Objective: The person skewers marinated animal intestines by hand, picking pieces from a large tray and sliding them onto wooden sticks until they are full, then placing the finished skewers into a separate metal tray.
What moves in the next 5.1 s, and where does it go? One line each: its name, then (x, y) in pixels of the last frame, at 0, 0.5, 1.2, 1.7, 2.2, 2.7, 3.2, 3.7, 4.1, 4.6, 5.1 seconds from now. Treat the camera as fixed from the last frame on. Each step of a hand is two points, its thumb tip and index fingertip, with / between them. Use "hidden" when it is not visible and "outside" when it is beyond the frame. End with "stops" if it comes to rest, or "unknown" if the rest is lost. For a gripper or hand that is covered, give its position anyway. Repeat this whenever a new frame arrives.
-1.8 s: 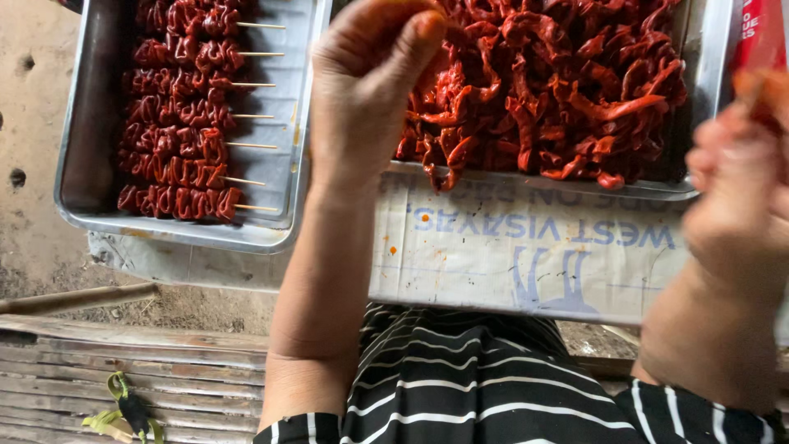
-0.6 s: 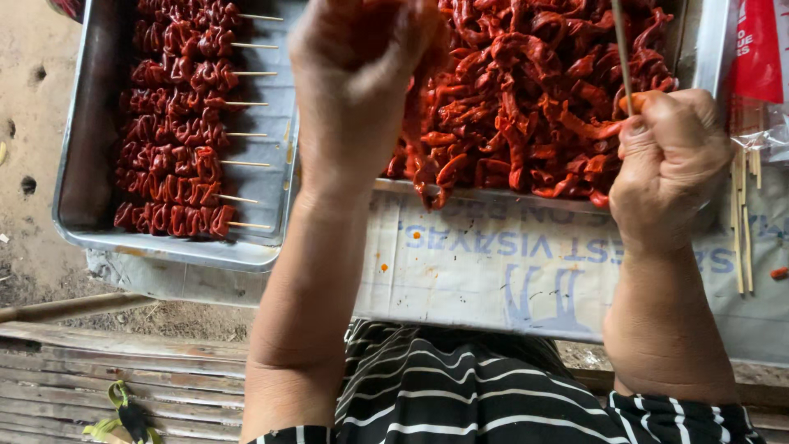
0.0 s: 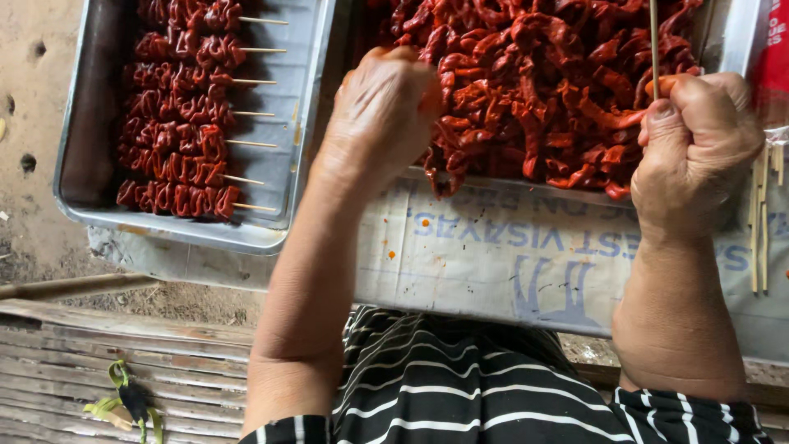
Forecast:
wooden skewer: (655, 52) (630, 56) (525, 107) (516, 114) (518, 118) (515, 116) (520, 109) (522, 111) (511, 114) (510, 119) (514, 128)
red marinated intestine strip: hidden hidden (473, 91) (466, 90) (471, 92) (476, 81) (489, 89) (495, 93) (478, 88) (477, 98) (479, 111)
left hand: (436, 102)/(434, 103) (490, 103)/(490, 99) (459, 76)/(467, 52) (468, 77)/(468, 56) (472, 72)/(474, 58) (460, 67)/(459, 46) (476, 67)/(471, 48) (471, 71)/(477, 67) (466, 86)/(462, 48) (467, 88)/(471, 62) (462, 90)/(458, 57)
right hand: (669, 106)/(652, 107) (642, 108)/(638, 107) (557, 145)/(559, 141) (551, 151)/(550, 145) (549, 145)/(552, 143) (545, 143)/(548, 144) (541, 141)/(545, 134) (545, 148)/(550, 141) (541, 148)/(547, 142) (549, 152)/(548, 149) (553, 159)/(550, 162)

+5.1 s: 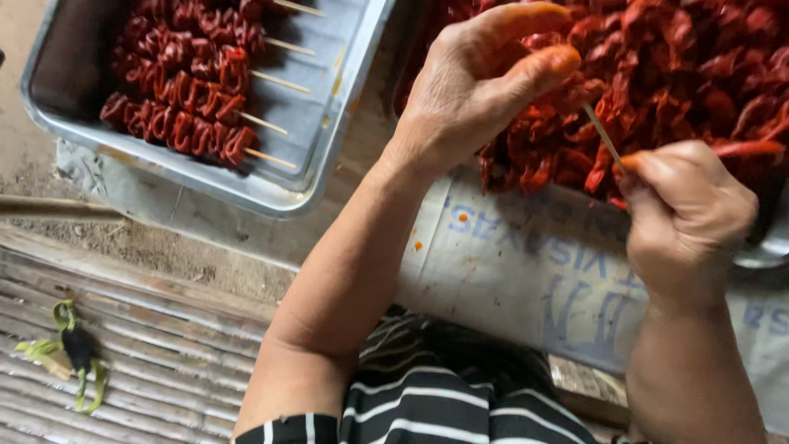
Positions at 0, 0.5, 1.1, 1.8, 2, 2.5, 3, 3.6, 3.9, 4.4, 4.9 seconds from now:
wooden skewer: (595, 123) (589, 124) (579, 137) (590, 125) (599, 118) (598, 121) (597, 122) (611, 116) (593, 119) (581, 125) (590, 117)
red marinated intestine strip: (567, 94) (558, 94) (551, 113) (564, 92) (572, 86) (571, 90) (574, 97) (588, 81) (569, 87) (557, 100) (567, 93)
left hand: (562, 61)/(567, 20) (550, 71)/(556, 38) (558, 104)/(563, 78) (547, 67)/(552, 21) (553, 68)/(558, 38) (548, 67)/(559, 40) (554, 82)/(569, 62) (554, 83)/(560, 54) (544, 62)/(548, 32) (556, 81)/(557, 62) (565, 65)/(577, 53)

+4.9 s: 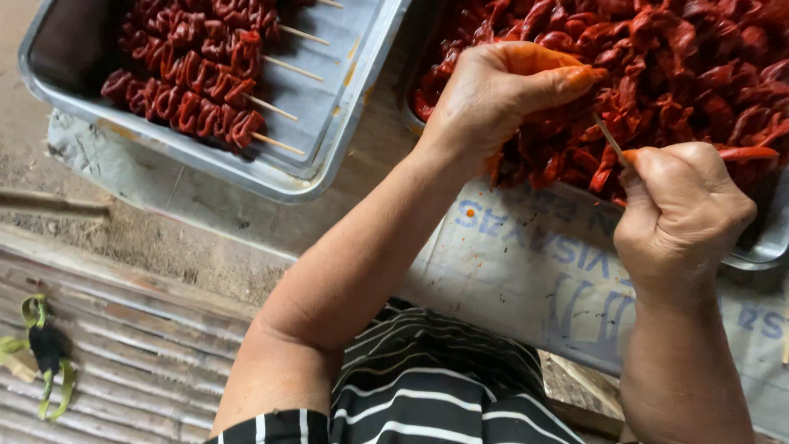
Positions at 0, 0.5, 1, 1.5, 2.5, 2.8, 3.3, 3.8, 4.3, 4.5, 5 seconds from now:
wooden skewer: (602, 123) (613, 122) (612, 124) (606, 124) (605, 132) (599, 132) (600, 135) (624, 122) (608, 123) (612, 122) (604, 123)
red marinated intestine strip: (582, 99) (594, 90) (591, 93) (590, 99) (584, 104) (575, 109) (578, 106) (605, 82) (586, 87) (592, 87) (585, 93)
left hand: (584, 69)/(594, 61) (554, 54)/(559, 27) (558, 62)/(565, 40) (573, 84)/(588, 71) (569, 65)/(571, 36) (575, 74)/(576, 47) (572, 66)/(571, 45) (563, 49)/(555, 58) (540, 41)/(548, 21) (549, 45)/(550, 21) (568, 67)/(574, 49)
right hand: (630, 171)/(635, 168) (637, 168)/(645, 168) (642, 161)/(644, 169) (636, 164)/(639, 169) (641, 169)/(645, 176) (639, 171)/(642, 176) (637, 166)/(638, 176) (647, 164)/(646, 165) (639, 162)/(644, 167) stops

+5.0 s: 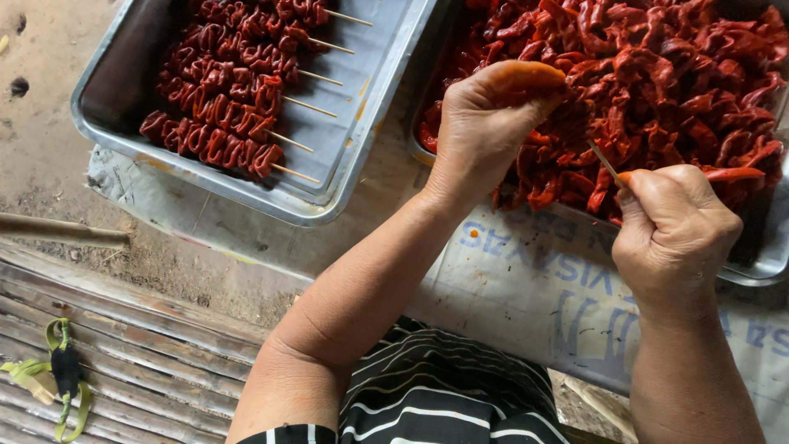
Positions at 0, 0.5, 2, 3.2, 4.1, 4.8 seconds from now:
wooden skewer: (592, 144) (591, 144) (767, 116) (718, 116) (597, 139) (595, 141)
red marinated intestine strip: (572, 118) (571, 120) (759, 134) (721, 139) (620, 173) (616, 171)
red marinated intestine strip: hidden hidden hidden (555, 74) (528, 89) (536, 78)
left hand: (555, 96)/(560, 79) (551, 92)/(563, 83) (530, 126)/(528, 105) (566, 33)/(564, 30) (537, 66)/(542, 47) (549, 67)/(543, 50)
right hand: (624, 181)/(629, 185) (623, 181)/(627, 181) (753, 189)/(731, 184) (722, 197)/(711, 189) (646, 187)/(651, 195) (645, 188)/(644, 196)

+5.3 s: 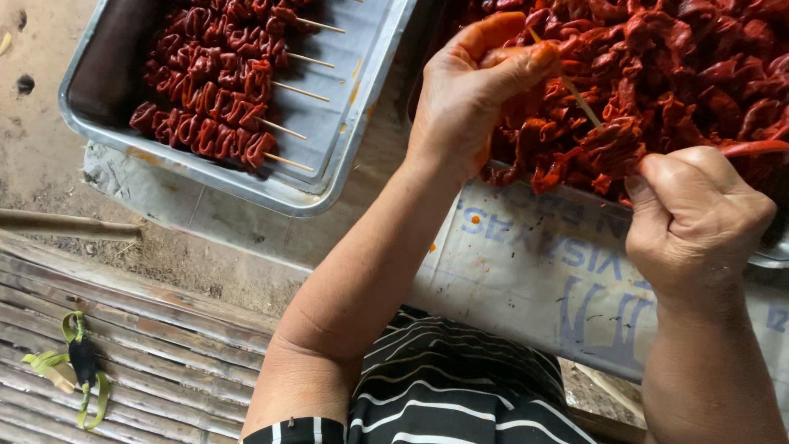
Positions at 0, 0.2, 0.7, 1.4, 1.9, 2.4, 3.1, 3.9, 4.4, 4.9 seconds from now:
red marinated intestine strip: (542, 68) (556, 56) (547, 67) (537, 67) (542, 68) (535, 62) (531, 75) (553, 67) (550, 57) (541, 73)
left hand: (543, 44)/(530, 17) (522, 44)/(528, 66) (503, 33)/(509, 9) (525, 48)/(526, 18) (511, 36)/outside (501, 39)/(501, 20) (505, 49)/(508, 27) (520, 46)/(539, 34) (496, 41)/(517, 21) (507, 43)/(524, 36)
right hand: (633, 166)/(643, 175) (636, 166)/(648, 175) (631, 176)/(636, 181) (637, 175)/(643, 182) (644, 176)/(648, 179) (644, 180)/(645, 179) (635, 177)/(642, 177) (639, 180)/(639, 179) (633, 176)/(638, 178) (635, 170)/(639, 180)

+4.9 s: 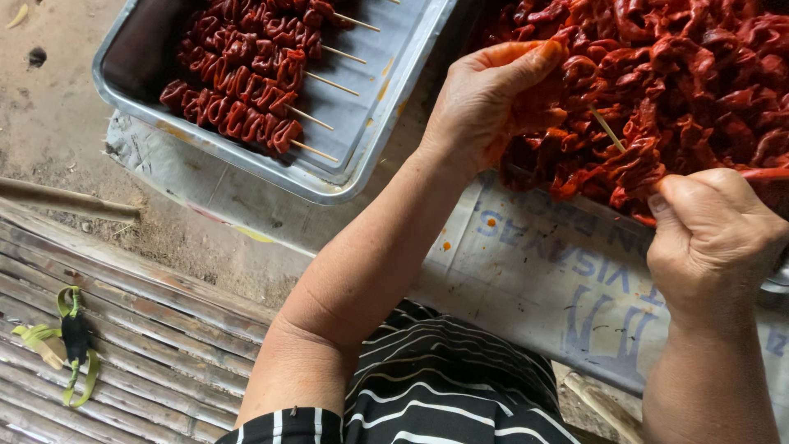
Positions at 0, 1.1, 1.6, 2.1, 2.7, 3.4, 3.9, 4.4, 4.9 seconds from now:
wooden skewer: (609, 132) (608, 118) outside outside outside outside (669, 104) (633, 128) (634, 127)
red marinated intestine strip: (635, 168) (629, 163) outside outside outside outside (694, 160) (663, 175) (662, 172)
red marinated intestine strip: (572, 84) (614, 125) outside outside outside outside (677, 118) (641, 139) (643, 138)
red marinated intestine strip: hidden hidden hidden hidden (608, 46) (615, 19) (576, 48) (565, 61) (571, 72)
left hand: (542, 52)/(558, 48) (600, 94)/(615, 91) (575, 46)/(577, 34) (528, 99)/(528, 101) (634, 46)/(638, 51) (603, 16)/outside (548, 43)/(554, 23) (551, 42)/(561, 29) (562, 54)/(572, 40)
right hand: (656, 185)/(660, 195) (652, 190)/(650, 188) (777, 192)/(770, 177) outside outside outside (711, 190)/(719, 193) (680, 190)/(694, 200) (683, 188)/(695, 198)

